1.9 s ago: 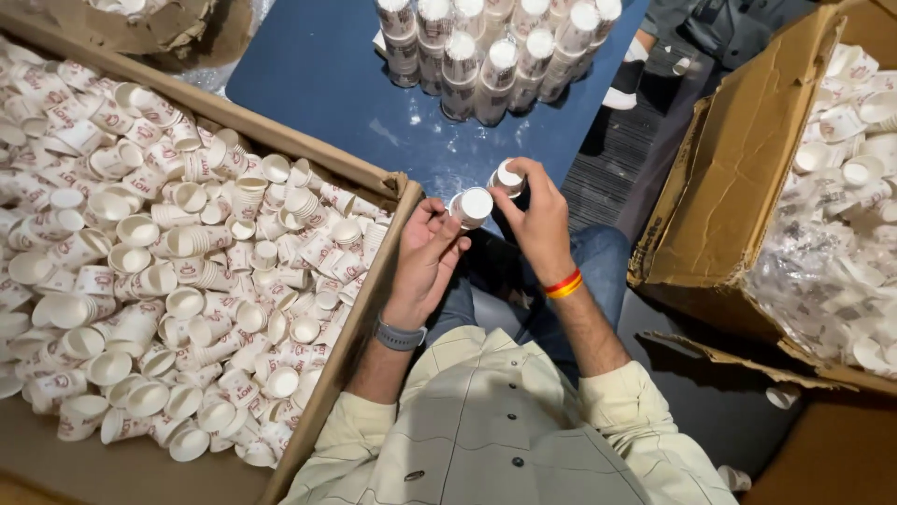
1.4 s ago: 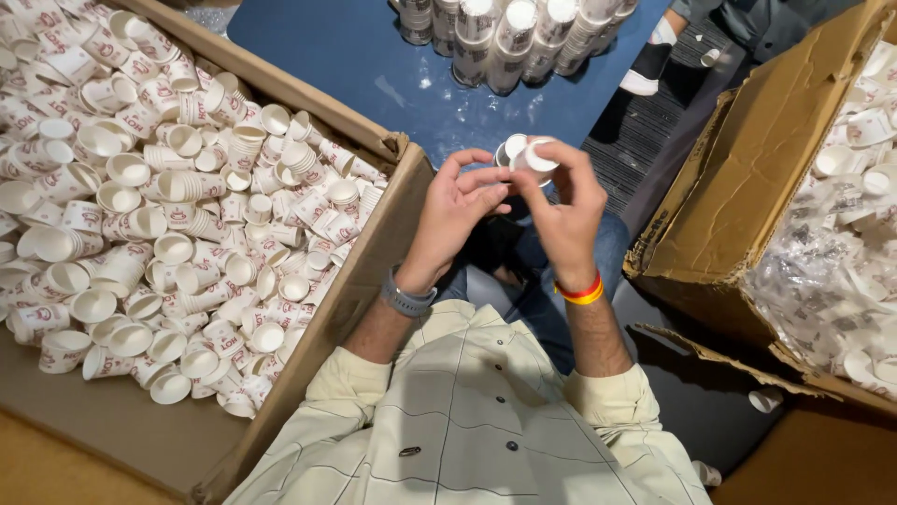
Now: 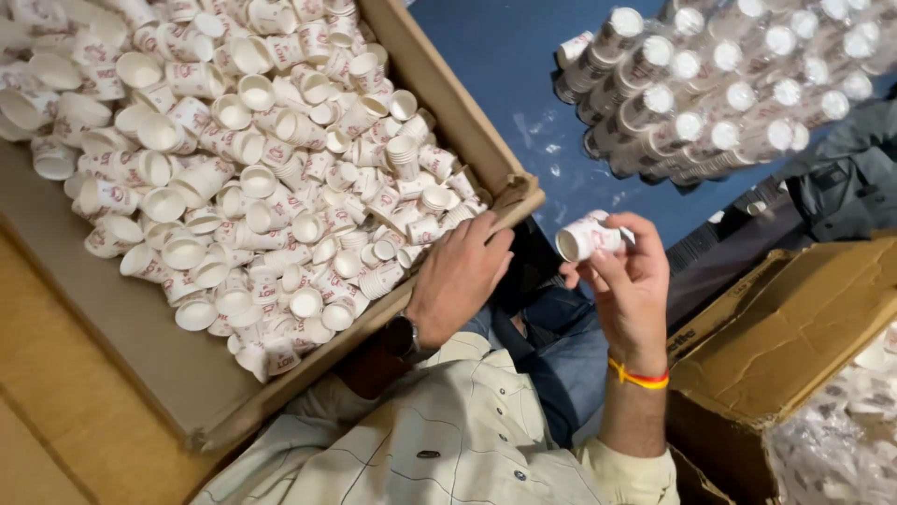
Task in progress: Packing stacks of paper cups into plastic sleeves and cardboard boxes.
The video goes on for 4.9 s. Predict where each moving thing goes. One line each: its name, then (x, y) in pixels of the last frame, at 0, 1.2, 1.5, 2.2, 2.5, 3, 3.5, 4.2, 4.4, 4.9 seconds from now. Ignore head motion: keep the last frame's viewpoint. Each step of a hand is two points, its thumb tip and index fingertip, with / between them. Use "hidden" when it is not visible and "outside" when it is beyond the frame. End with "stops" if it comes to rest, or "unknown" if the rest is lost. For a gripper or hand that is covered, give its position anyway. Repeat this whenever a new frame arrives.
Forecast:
white printed paper cup: (587, 240) (677, 350) (683, 310) (624, 246) (632, 246) (632, 246) hidden hidden hidden hidden
white printed paper cup: hidden hidden hidden hidden (384, 95) (627, 272) (630, 247) (624, 244) (632, 249) hidden
white printed paper cup: hidden hidden hidden hidden (356, 97) (581, 256) (580, 253) (577, 254) (576, 257) (656, 248)
white printed paper cup: hidden hidden hidden hidden (323, 121) (522, 275) (518, 271) (515, 275) (515, 277) (523, 273)
right hand: (582, 257)/(597, 223) (648, 351)/(682, 333) (658, 308)/(674, 292) (596, 251)/(625, 237) (637, 295)/(697, 302) (615, 286)/(651, 273) (608, 260)/(640, 248) (611, 254)/(636, 244) (609, 270)/(646, 259) (638, 251)/(668, 248)

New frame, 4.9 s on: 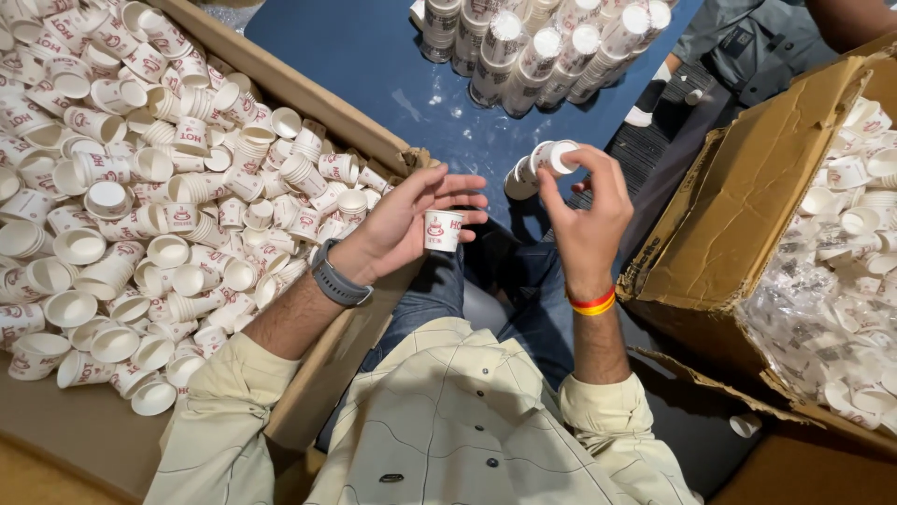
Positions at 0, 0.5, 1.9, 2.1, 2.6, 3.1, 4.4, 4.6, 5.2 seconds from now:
white printed paper cup: (443, 230) (458, 220) (580, 168) (564, 157) (552, 168) (563, 167) hidden hidden hidden
white printed paper cup: hidden hidden hidden hidden (161, 86) (482, 227) hidden hidden hidden
white printed paper cup: hidden hidden hidden hidden (167, 147) (424, 273) (558, 173) (588, 151) (572, 166)
left hand: (443, 166)/(483, 186) (454, 190)/(487, 191) (252, 109)/(214, 69) (194, 140)/(155, 110) (137, 85)/(130, 64) (468, 235)/(474, 192) (408, 199)/(418, 150) (207, 98)/(168, 65) (225, 173)/(192, 157)
right hand: (550, 167)/(574, 153) (441, 254)/(460, 228) (559, 177)/(584, 159) (541, 165)/(564, 130) (531, 179)/(548, 140) (468, 251)/(478, 206) (540, 186)/(604, 146) (565, 159)/(609, 129) (565, 200)/(627, 154)

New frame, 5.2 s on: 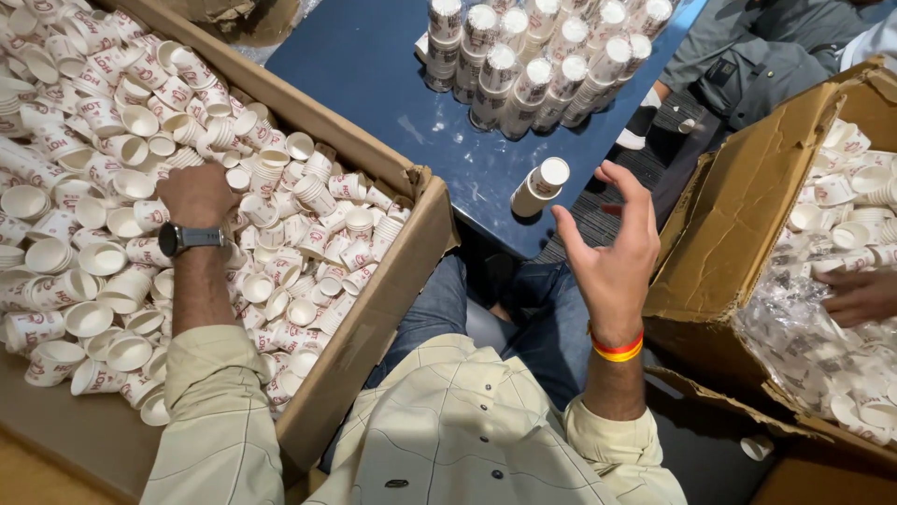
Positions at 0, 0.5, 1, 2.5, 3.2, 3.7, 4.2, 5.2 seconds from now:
tall stack of paper cups: (540, 188) (540, 188) (540, 188) (540, 188) (515, 179) (514, 181) (517, 182) (521, 175)
short stack of paper cups: hidden (427, 226) (514, 224) (565, 166) (556, 159) (565, 159) (568, 164) (559, 160)
left hand: (244, 203)/(214, 189) (435, 245)/(445, 189) (488, 249)/(496, 201) (203, 164)/(161, 135) (329, 219)/(301, 207) unknown
right hand: (555, 208)/(607, 163) (470, 269)/(488, 219) (542, 224)/(549, 212) (544, 183)/(562, 166) (505, 202)/(546, 171) (506, 200)/(543, 174) (507, 199)/(544, 174) (502, 199)/(536, 173)

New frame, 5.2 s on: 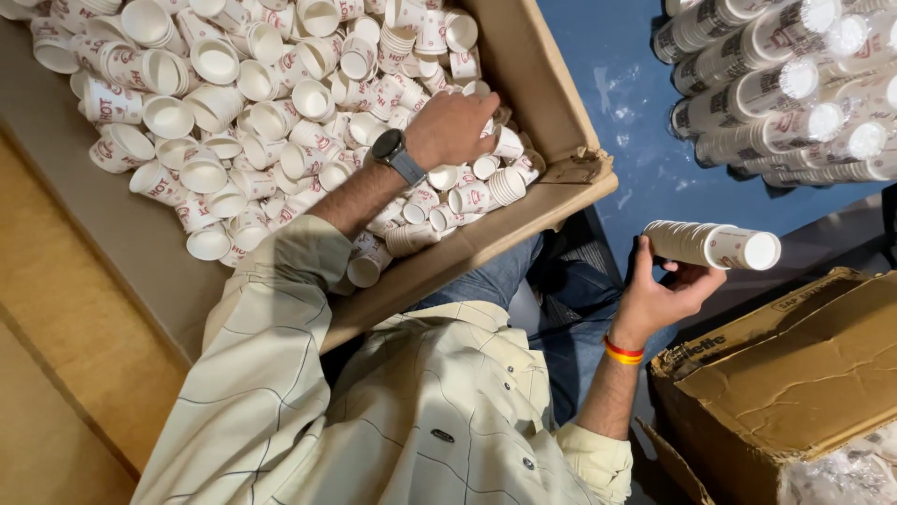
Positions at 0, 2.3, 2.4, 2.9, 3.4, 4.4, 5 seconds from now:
tall stack of paper cups: (708, 245) (687, 255) stops
short stack of paper cups: (746, 250) (723, 259) stops
clear plastic sleeve: hidden hidden outside (656, 405) (618, 376) (665, 364) (656, 390)
right hand: (643, 240)/(704, 242) (637, 263)/(728, 277) (655, 289)/(755, 314) (633, 406)/(651, 387) (664, 421)/(692, 389) (692, 409)/(711, 408) (697, 435)/(718, 401)

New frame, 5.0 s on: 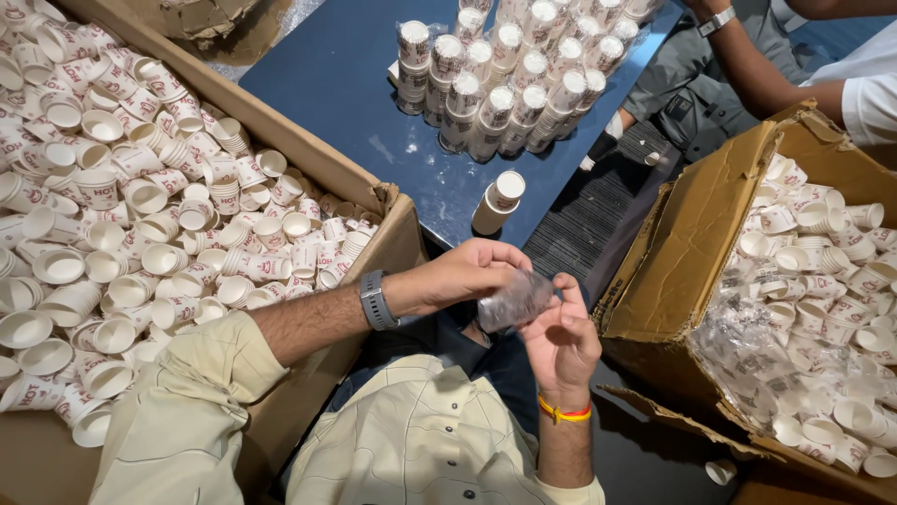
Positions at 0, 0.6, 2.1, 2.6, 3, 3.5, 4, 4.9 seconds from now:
tall stack of paper cups: (498, 203) (498, 203) (490, 209) (487, 195) (514, 213) (548, 207) (517, 210) (521, 200)
clear plastic sleeve: (514, 300) (495, 233) (497, 203) (489, 189) (514, 210) (548, 210) (516, 216) (520, 205)
left hand: (517, 278)/(531, 276) (506, 226)/(520, 186) (460, 219)/(480, 188) (489, 231)/(490, 204) (523, 248)/(528, 240) (532, 278)/(543, 273) (519, 199)/(536, 201) (519, 204)/(535, 213)
right hand: (556, 310)/(561, 279) (560, 250)/(563, 236) (496, 226)/(502, 220) (490, 242)/(500, 217) (521, 252)/(544, 237) (539, 248)/(573, 242) (531, 255)/(549, 254) (526, 233)/(545, 241)

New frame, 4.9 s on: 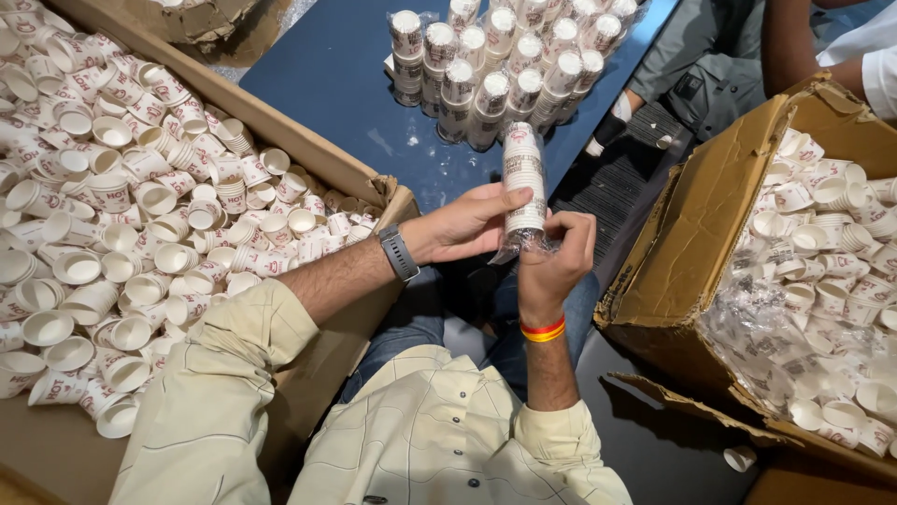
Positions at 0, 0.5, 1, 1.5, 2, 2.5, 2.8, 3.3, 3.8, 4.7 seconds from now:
tall stack of paper cups: (524, 185) (497, 151) (525, 186) (495, 155) (449, 155) outside (421, 2) hidden hidden hidden
clear plastic sleeve: (524, 191) (499, 155) (525, 186) (495, 155) (449, 155) outside (421, 2) hidden hidden hidden
nested white printed paper cups: hidden hidden hidden hidden hidden hidden hidden hidden (210, 194) (418, 257)
left hand: (523, 190)/(539, 198) (503, 163)/(514, 153) (533, 212)/(543, 197) (520, 188)/(521, 163) (485, 188)/(488, 128) (381, 11)/outside (408, 39)/(424, 12) (259, 146)/(260, 102) (220, 219)/(192, 186) (428, 280)/(435, 244)
right hand: (531, 219)/(550, 226) (483, 232)/(522, 205) (541, 226)/(574, 231) (510, 234)/(549, 224) (558, 248)/(558, 219) (545, 320)/(551, 308) (563, 322)/(570, 311) (563, 323)/(570, 317) (502, 320)/(509, 310) (425, 286)/(447, 254)

